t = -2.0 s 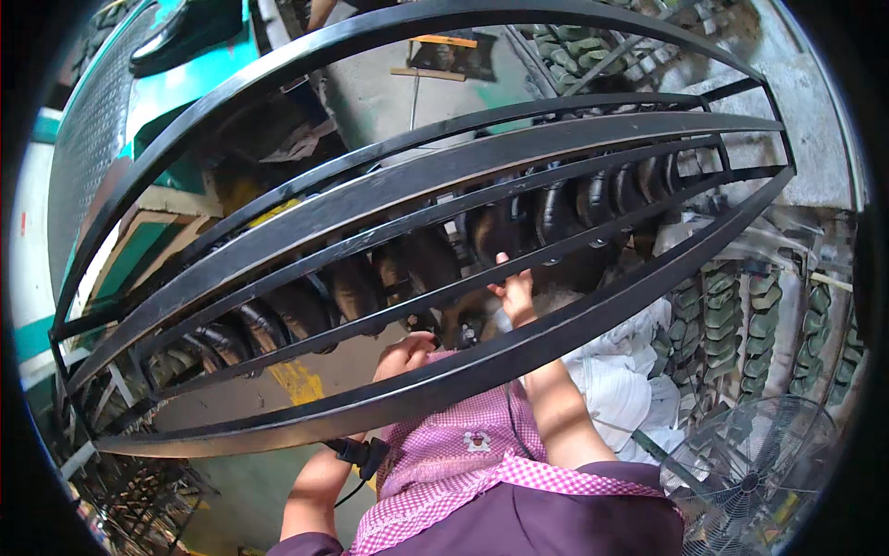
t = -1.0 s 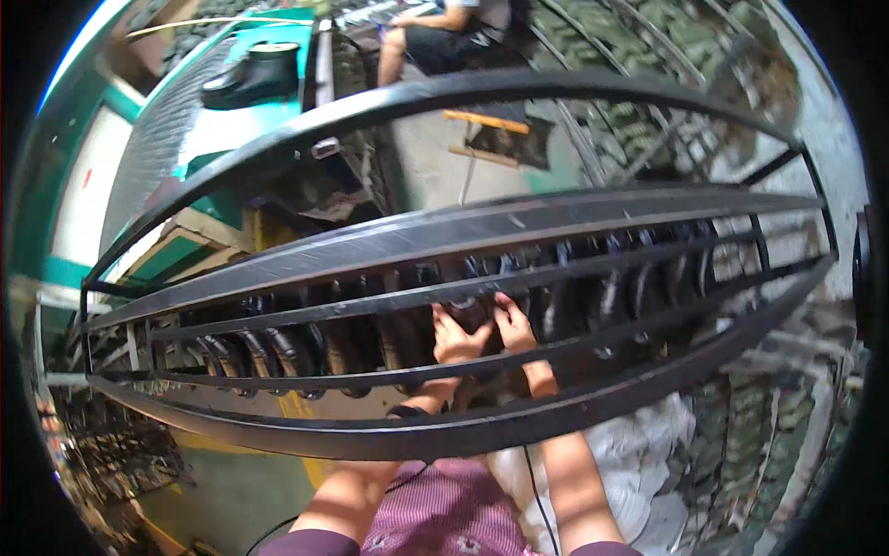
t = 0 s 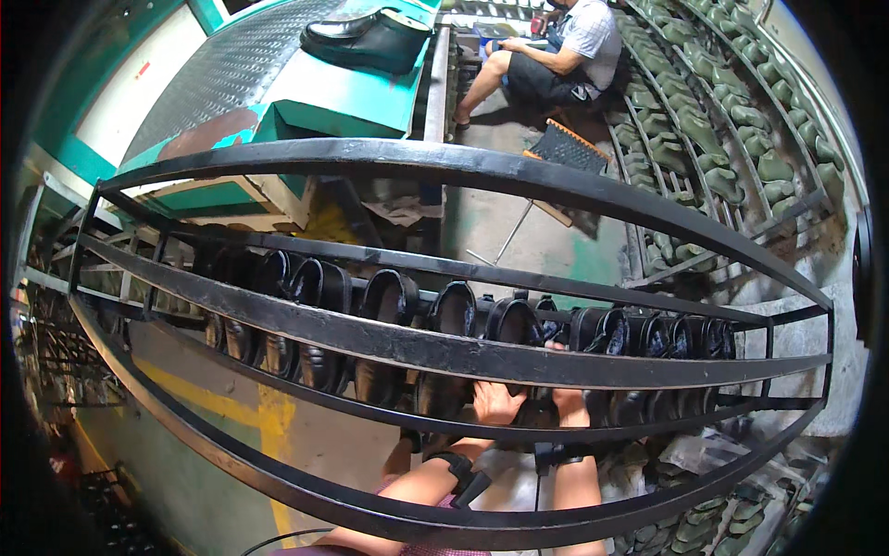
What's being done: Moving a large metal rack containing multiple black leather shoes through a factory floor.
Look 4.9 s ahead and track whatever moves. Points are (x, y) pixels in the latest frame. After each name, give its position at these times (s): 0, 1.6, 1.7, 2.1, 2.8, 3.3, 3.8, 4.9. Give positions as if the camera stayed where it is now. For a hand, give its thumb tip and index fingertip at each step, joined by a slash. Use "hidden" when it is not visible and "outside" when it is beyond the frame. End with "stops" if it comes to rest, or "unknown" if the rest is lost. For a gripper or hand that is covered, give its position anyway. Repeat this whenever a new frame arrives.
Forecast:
black leather shoe: hidden hidden hidden hidden hidden (567, 472) (565, 499) (537, 454)
left hand: (524, 393)/(497, 366) (366, 427)/(370, 430) (360, 427)/(364, 433) (351, 431)/(357, 431) (459, 437)/(461, 446) (551, 450)/(538, 440) (560, 470)/(541, 476) (458, 466)/(461, 470)
right hand: (546, 350)/(545, 344) (529, 440)/(531, 442) (535, 441)/(535, 444) (576, 420)/(564, 422) (599, 450)/(586, 442) (586, 506)/(574, 499) (575, 531)/(573, 517) (573, 452)/(578, 440)

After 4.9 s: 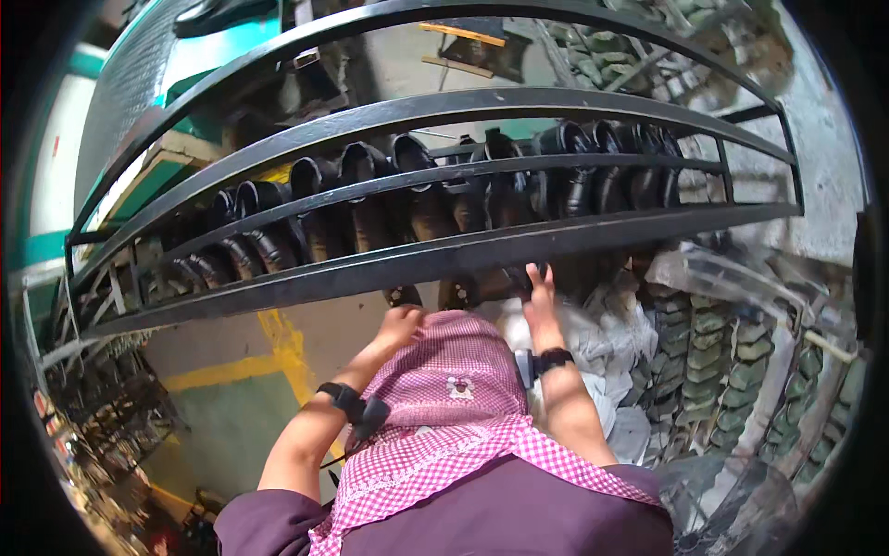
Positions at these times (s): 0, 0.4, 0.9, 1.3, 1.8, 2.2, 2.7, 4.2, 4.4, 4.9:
large black metal shoe rack: (438, 181) (438, 181) (272, 220) (249, 217) (300, 205) (307, 214) (292, 256) (269, 315) stops
left hand: (424, 310)/(430, 314) (303, 333)/(312, 325) (115, 318)/(132, 290) (111, 290)/(123, 282) (109, 308)/(119, 296) (110, 310)/(121, 306) (127, 370)/(137, 365) (151, 430)/(159, 428) stops
right hand: (532, 272)/(537, 261) (575, 242)/(564, 239) (625, 196)/(581, 158) (407, 107)/(435, 90) (704, 176)/(685, 180) (710, 177)/(686, 176) (713, 196)/(695, 197) (713, 269)/(702, 273) stops

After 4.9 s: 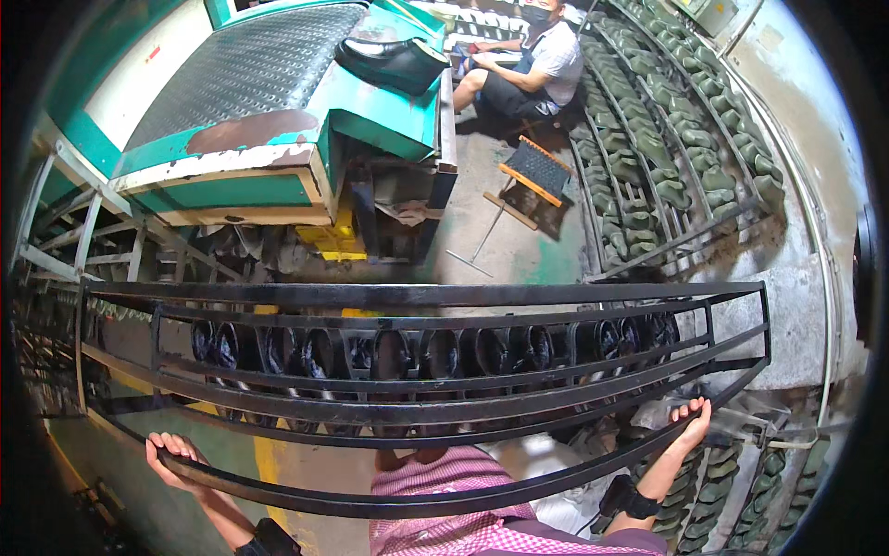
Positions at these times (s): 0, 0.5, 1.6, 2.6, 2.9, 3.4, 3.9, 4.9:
large black metal shoe rack: (431, 389) (413, 391) (308, 418) (354, 482) (329, 486) (272, 521) outside (323, 552)
left hand: (147, 441)/(161, 444) (147, 440)/(162, 444) (154, 432)/(168, 430) (204, 550)/(218, 550) outside outside outside outside
right hand: (709, 399)/(703, 400) (711, 397)/(703, 403) (701, 395)/(685, 394) (713, 411)/(701, 418) (703, 412)/(689, 422) (672, 433)/(656, 443) (610, 483)/(589, 496) (633, 418)/(626, 443)

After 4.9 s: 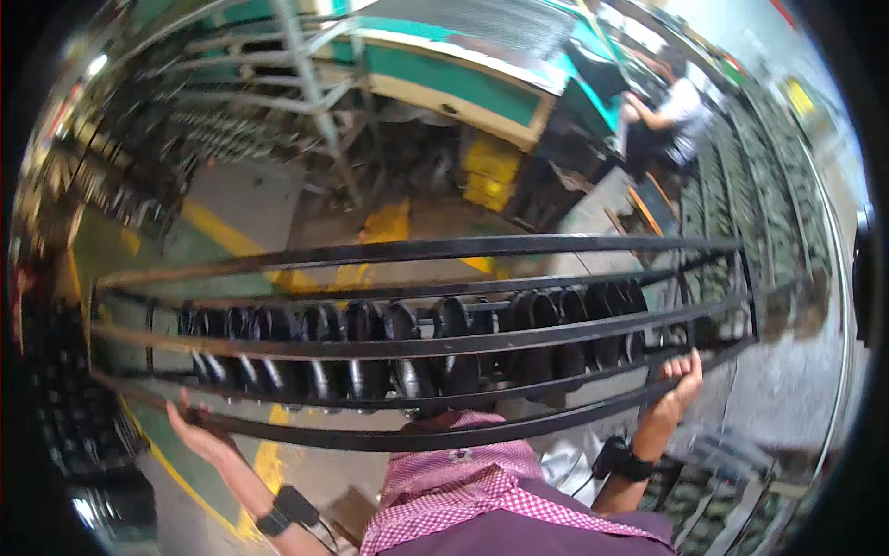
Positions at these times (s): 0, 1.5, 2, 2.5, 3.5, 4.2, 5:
large black metal shoe rack: (424, 347) (453, 380) (436, 388) (365, 399) (233, 501) (188, 513) (182, 521)
left hand: (169, 407)/(171, 396) (188, 478)/(197, 484) (200, 535)/(206, 530) (201, 552)/(194, 543) (448, 555)/(445, 552) outside outside
right hand: (700, 351)/(691, 370) (641, 332)/(648, 333) (586, 361)/(595, 361) (493, 379)/(509, 373) (319, 456)/(322, 451) (198, 458)/(217, 453) (172, 520)/(175, 514)

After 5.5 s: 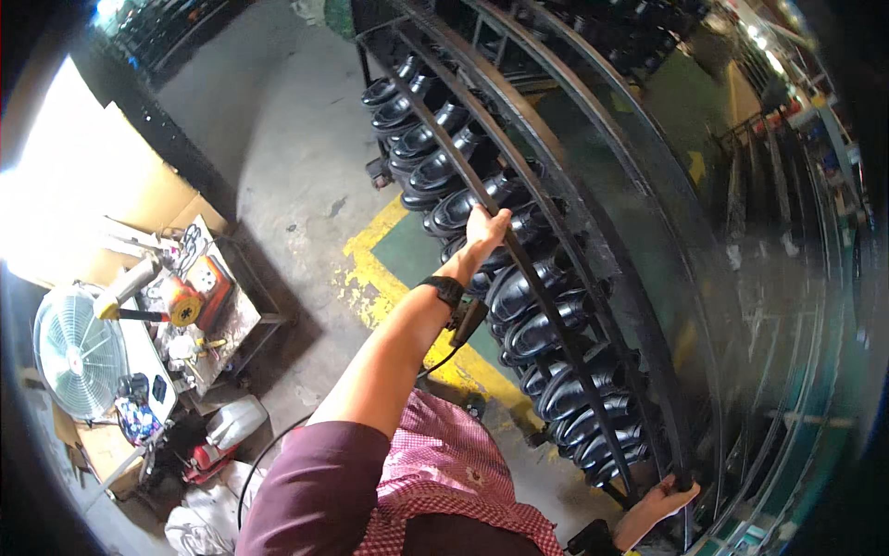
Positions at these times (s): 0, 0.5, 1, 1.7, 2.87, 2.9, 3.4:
large black metal shoe rack: (563, 257) (533, 250) (463, 289) (395, 288) (364, 201) (361, 204) (383, 265)
left hand: (506, 212)/(500, 218) (474, 213)/(464, 216) (406, 308)/(395, 303) (355, 312)/(351, 312) (284, 271)/(293, 264) (282, 266)/(292, 261) (269, 250)/(289, 248)
right hand: (680, 477)/(689, 474) (675, 477)/(692, 475) (670, 500)/(682, 502) (644, 547)/(651, 530) (649, 542)/(658, 523) (651, 544)/(662, 524) (628, 537)/(656, 549)

